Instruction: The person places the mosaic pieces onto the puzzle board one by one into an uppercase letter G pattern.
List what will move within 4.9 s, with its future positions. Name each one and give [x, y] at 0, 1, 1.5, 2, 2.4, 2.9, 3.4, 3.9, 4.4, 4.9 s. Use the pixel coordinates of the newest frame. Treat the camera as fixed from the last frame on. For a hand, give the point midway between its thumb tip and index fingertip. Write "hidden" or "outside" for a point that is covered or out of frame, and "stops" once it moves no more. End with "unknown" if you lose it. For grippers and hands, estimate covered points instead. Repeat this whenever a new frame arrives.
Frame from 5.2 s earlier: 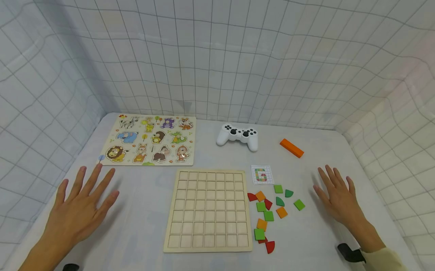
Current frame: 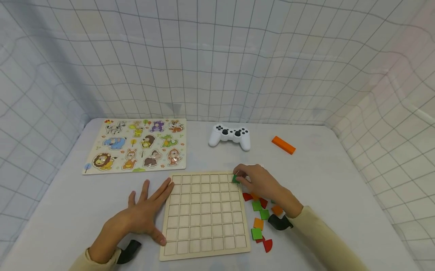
dark green quarter-circle tile: [235, 179] [214, 187] stops
right hand: [228, 178] [206, 185] [206, 186] [206, 186] [212, 182] [229, 187] [244, 195] [248, 195] stops

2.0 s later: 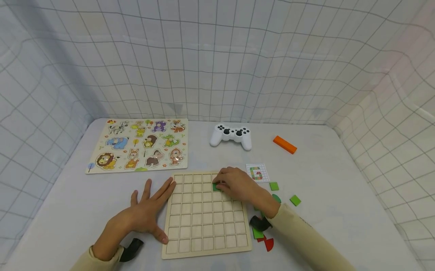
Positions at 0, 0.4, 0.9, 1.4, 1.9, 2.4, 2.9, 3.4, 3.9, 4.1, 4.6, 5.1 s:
orange square tile: [256, 195] [256, 195] [256, 195] [256, 195] [256, 195] [257, 194] [258, 193] [256, 193] [250, 188] [246, 189] [233, 187] [218, 185]
right hand: [208, 185] [214, 182] [230, 186] [245, 194] [249, 194] [249, 195] [250, 194] [249, 192] [243, 187] [239, 187] [227, 185] [212, 184]

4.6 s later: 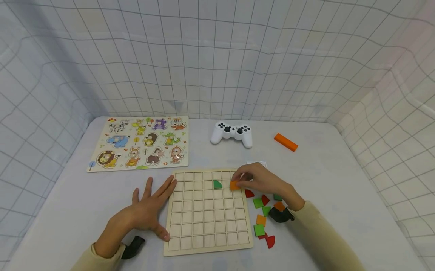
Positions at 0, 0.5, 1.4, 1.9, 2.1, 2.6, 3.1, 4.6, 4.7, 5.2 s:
orange square tile: [234, 185] [219, 183] [208, 181] stops
right hand: [228, 183] [213, 182] [200, 181] [200, 183] [200, 184] [201, 184] [212, 183] [265, 183] stops

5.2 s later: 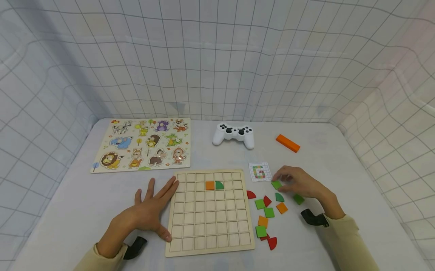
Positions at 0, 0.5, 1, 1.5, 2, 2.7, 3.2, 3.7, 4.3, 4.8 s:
light green square tile: [277, 184] [275, 183] [270, 184] [259, 181] [246, 181] [222, 182] [207, 185] [201, 186] stops
right hand: [269, 186] [268, 185] [263, 185] [252, 183] [238, 183] [214, 183] [199, 186] [194, 188] [193, 188] [198, 187]

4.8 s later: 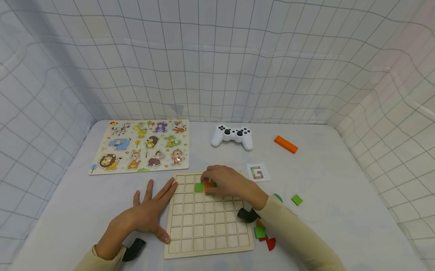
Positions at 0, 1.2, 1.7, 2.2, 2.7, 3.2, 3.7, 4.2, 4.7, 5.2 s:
dark green quarter-circle tile: [278, 197] [278, 197] [278, 197] [278, 197] [278, 195] [274, 190] [265, 185] [250, 181] [227, 182] [207, 183]
right hand: [197, 188] [250, 195] [268, 196] [267, 198] [266, 197] [264, 193] [257, 189] [242, 184] [220, 185] [200, 185]

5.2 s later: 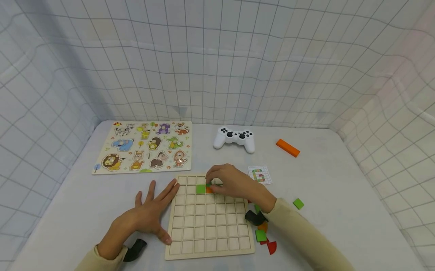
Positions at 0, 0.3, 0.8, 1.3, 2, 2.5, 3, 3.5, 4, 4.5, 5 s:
dark green quarter-circle tile: [209, 184] [195, 187] [191, 190] stops
right hand: [202, 187] [189, 189] [185, 190] [184, 191] [189, 191] [208, 189] [239, 192] [250, 208] [250, 210] [251, 209] [247, 209]

